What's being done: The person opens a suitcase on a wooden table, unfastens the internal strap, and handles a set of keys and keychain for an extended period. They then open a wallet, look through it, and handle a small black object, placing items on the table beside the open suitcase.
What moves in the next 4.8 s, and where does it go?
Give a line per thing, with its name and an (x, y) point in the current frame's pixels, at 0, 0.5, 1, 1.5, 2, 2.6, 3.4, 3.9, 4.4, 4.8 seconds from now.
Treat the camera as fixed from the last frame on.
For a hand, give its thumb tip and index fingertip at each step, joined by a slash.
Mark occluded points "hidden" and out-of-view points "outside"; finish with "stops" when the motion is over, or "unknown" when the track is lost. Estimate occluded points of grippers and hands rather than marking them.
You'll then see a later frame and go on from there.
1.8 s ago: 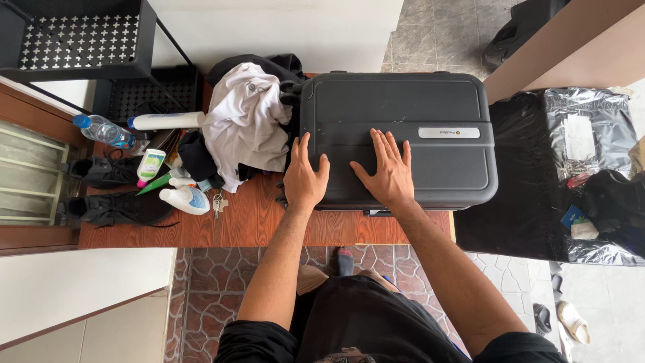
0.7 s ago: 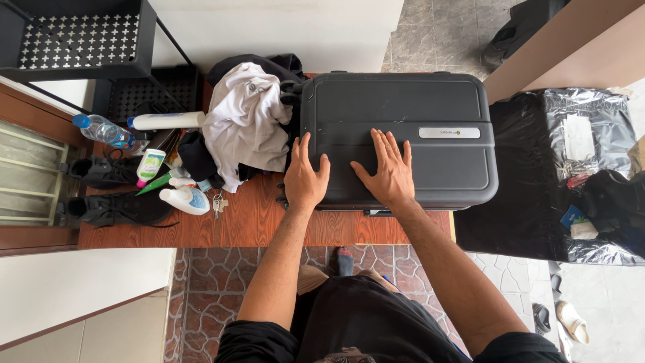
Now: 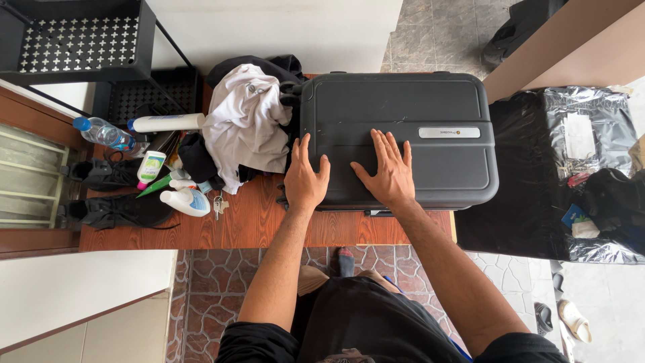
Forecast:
dark grey hard-shell suitcase: (395, 139) (395, 139) (395, 139) (395, 139) (395, 138) (394, 133) (387, 127) (383, 128) (384, 129) (390, 126)
left hand: (323, 157)/(304, 134) (326, 159)/(309, 137) (326, 217)/(323, 213) (327, 210)/(315, 201) (328, 208)/(303, 194) (358, 220)/(354, 215) (379, 170)/(369, 141) (385, 174)/(368, 140) (385, 176)/(369, 144) (341, 184)/(346, 181)
right hand: (353, 167)/(376, 131) (352, 166)/(374, 131) (362, 175)/(378, 145) (355, 198)/(369, 165) (353, 201)/(366, 167) (389, 210)/(401, 184) (437, 190)/(468, 185) (424, 189)/(468, 185) (427, 192)/(469, 187) (410, 187)/(441, 161)

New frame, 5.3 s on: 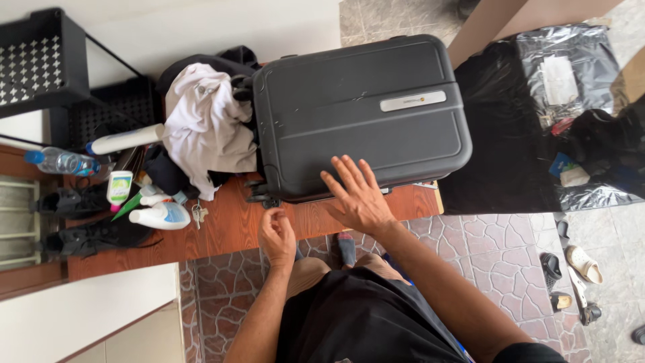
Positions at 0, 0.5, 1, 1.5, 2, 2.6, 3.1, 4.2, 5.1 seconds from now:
dark grey hard-shell suitcase: (359, 119) (352, 123) (349, 122) (348, 125) (347, 127) (345, 127) (349, 121) (347, 110) (341, 53)
left hand: (282, 213)/(283, 211) (272, 190)/(254, 165) (285, 193)/(273, 156) (289, 195)/(271, 154) (289, 193)/(272, 153) (290, 189)/(272, 152) (302, 202)/(272, 157) (255, 79)/(210, 39) outside
right hand: (327, 207)/(325, 173) (299, 223)/(305, 188) (290, 213)/(307, 186) (298, 206)/(308, 183) (299, 211)/(308, 182) (337, 198)/(355, 169) (374, 189)/(405, 153) (357, 88)/(377, 52) outside

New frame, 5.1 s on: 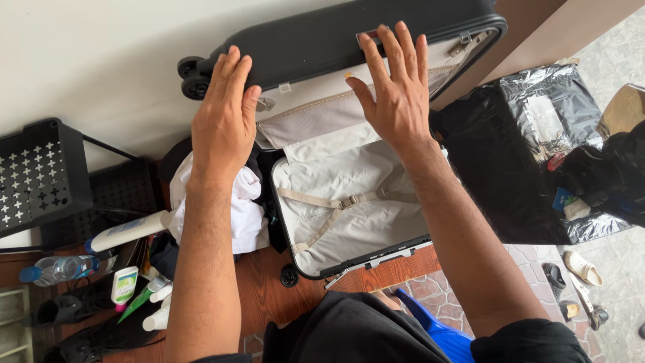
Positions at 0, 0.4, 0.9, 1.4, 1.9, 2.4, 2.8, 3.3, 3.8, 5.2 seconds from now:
dark grey hard-shell suitcase: (353, 141) (355, 136) (354, 138) (357, 134) (353, 132) (351, 134) (364, 131) (354, 144) stops
beige buckle strap: (324, 206) (324, 206) (324, 206) (324, 206) (324, 206) (324, 206) (324, 206) (324, 206) (309, 198) (311, 202)
beige buckle strap: (385, 194) (385, 194) (385, 194) (385, 194) (385, 194) (385, 194) (385, 194) (385, 194) (399, 170) (404, 182)
left hand: (256, 86)/(245, 61) (251, 54)/(240, 30) (240, 58)/(225, 27) (246, 115)/(241, 97) (257, 107)/(256, 104) (267, 102)/(258, 101) (278, 104)/(261, 108) (284, 130)/(249, 114) (338, 211)/(326, 199) (345, 215)/(345, 208)
right hand: (350, 79)/(364, 37) (344, 71)/(365, 15) (353, 67)/(369, 17) (285, 117)/(284, 106) (266, 112)/(270, 109) (350, 87)/(353, 84) (459, 64)/(461, 65) (450, 85)/(453, 87) (361, 200)/(360, 183) (359, 220)/(354, 203)

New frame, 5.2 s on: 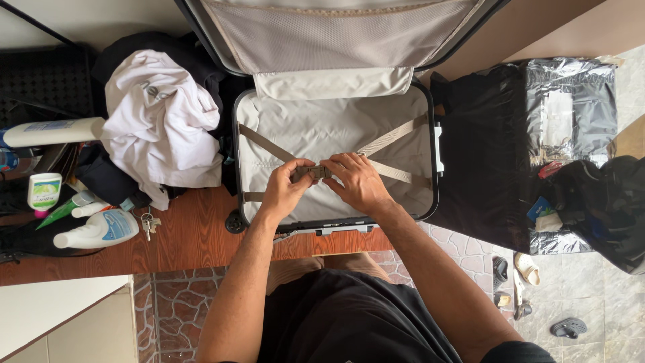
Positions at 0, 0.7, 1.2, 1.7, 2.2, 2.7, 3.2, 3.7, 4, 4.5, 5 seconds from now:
beige buckle strap: (277, 153) (221, 149) (228, 165) stops
beige buckle strap: (383, 149) (430, 148) (437, 137) (438, 153) stops
left hand: (313, 175)/(314, 168) (229, 175)/(216, 159) (237, 186)/(228, 177) (254, 190)/(228, 174) (224, 190)/(207, 171) (180, 198)/(171, 182) (160, 219)/(155, 204) (150, 239)/(145, 225) (119, 250)/(116, 235) (26, 232)/(17, 217) (36, 224)/(34, 209)
right hand: (327, 182)/(325, 163) (406, 173)/(408, 156) (441, 173)/(445, 148) (390, 169)/(404, 137) (324, 179)/(329, 144) (252, 181)/(251, 158) (227, 205)/(229, 200) (202, 217)/(200, 190) (177, 222)/(171, 193) (123, 221)/(117, 190) (143, 255)/(137, 228)

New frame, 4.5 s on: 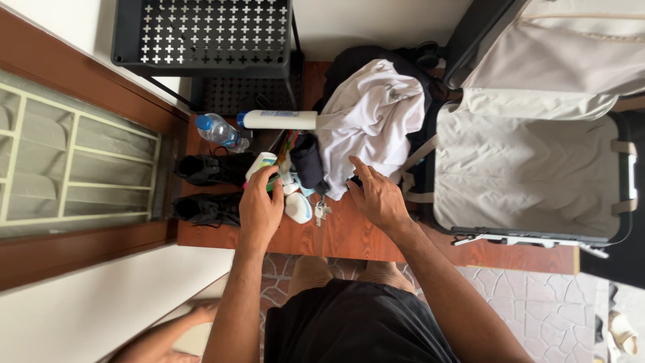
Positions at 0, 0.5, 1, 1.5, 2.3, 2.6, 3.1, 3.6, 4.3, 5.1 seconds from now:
bunch of keys on a ring: (321, 211) (321, 211) (320, 221) (314, 168) (319, 142) (328, 135) (346, 131) (366, 142) (395, 142) (394, 142)
left hand: (279, 180)/(274, 167) (270, 177)/(268, 165) (265, 174)/(265, 161) (288, 170)/(289, 153) (311, 144)/(315, 137) (320, 146)/(323, 123) (333, 131)/(340, 121) (362, 130)/(370, 127) (390, 146)/(396, 129) (393, 147)/(395, 133)
right hand: (350, 184)/(354, 156) (318, 223)/(317, 198) (328, 218)/(326, 214) (316, 173)/(317, 160) (326, 141)/(324, 128) (338, 136)/(334, 131) (356, 140)/(354, 127) (376, 155)/(378, 133) (409, 150)/(398, 132) (409, 141)/(404, 135)

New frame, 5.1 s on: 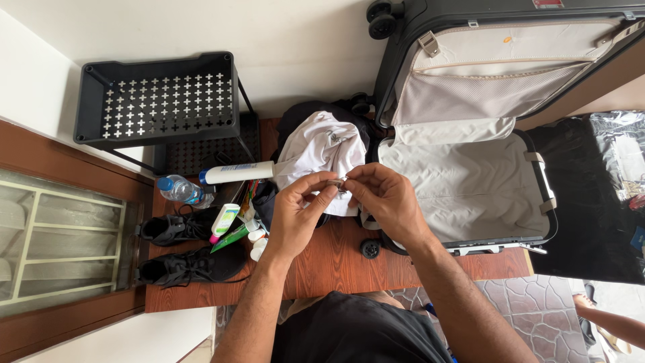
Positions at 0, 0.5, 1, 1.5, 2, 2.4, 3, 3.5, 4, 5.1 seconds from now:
bunch of keys on a ring: (339, 186) (338, 187) (336, 189) (340, 192) (334, 198) (325, 190) (339, 225) (330, 229) (320, 228) (357, 201)
left hand: (335, 191)/(337, 177) (333, 188)/(334, 180) (332, 189)/(332, 182) (334, 194)/(337, 186) (327, 196)/(329, 185) (320, 197)/(317, 183) (333, 227)/(327, 211) (321, 230)/(317, 217) (311, 232)/(308, 216) (348, 207)/(345, 195)
right hand: (351, 183)/(348, 178) (345, 185)/(347, 177) (342, 188)/(348, 180) (345, 193)/(352, 189) (342, 196)/(346, 192) (333, 200)/(333, 175) (349, 233)/(339, 211) (340, 240)/(324, 215) (322, 238)/(321, 217) (359, 211)/(348, 192)

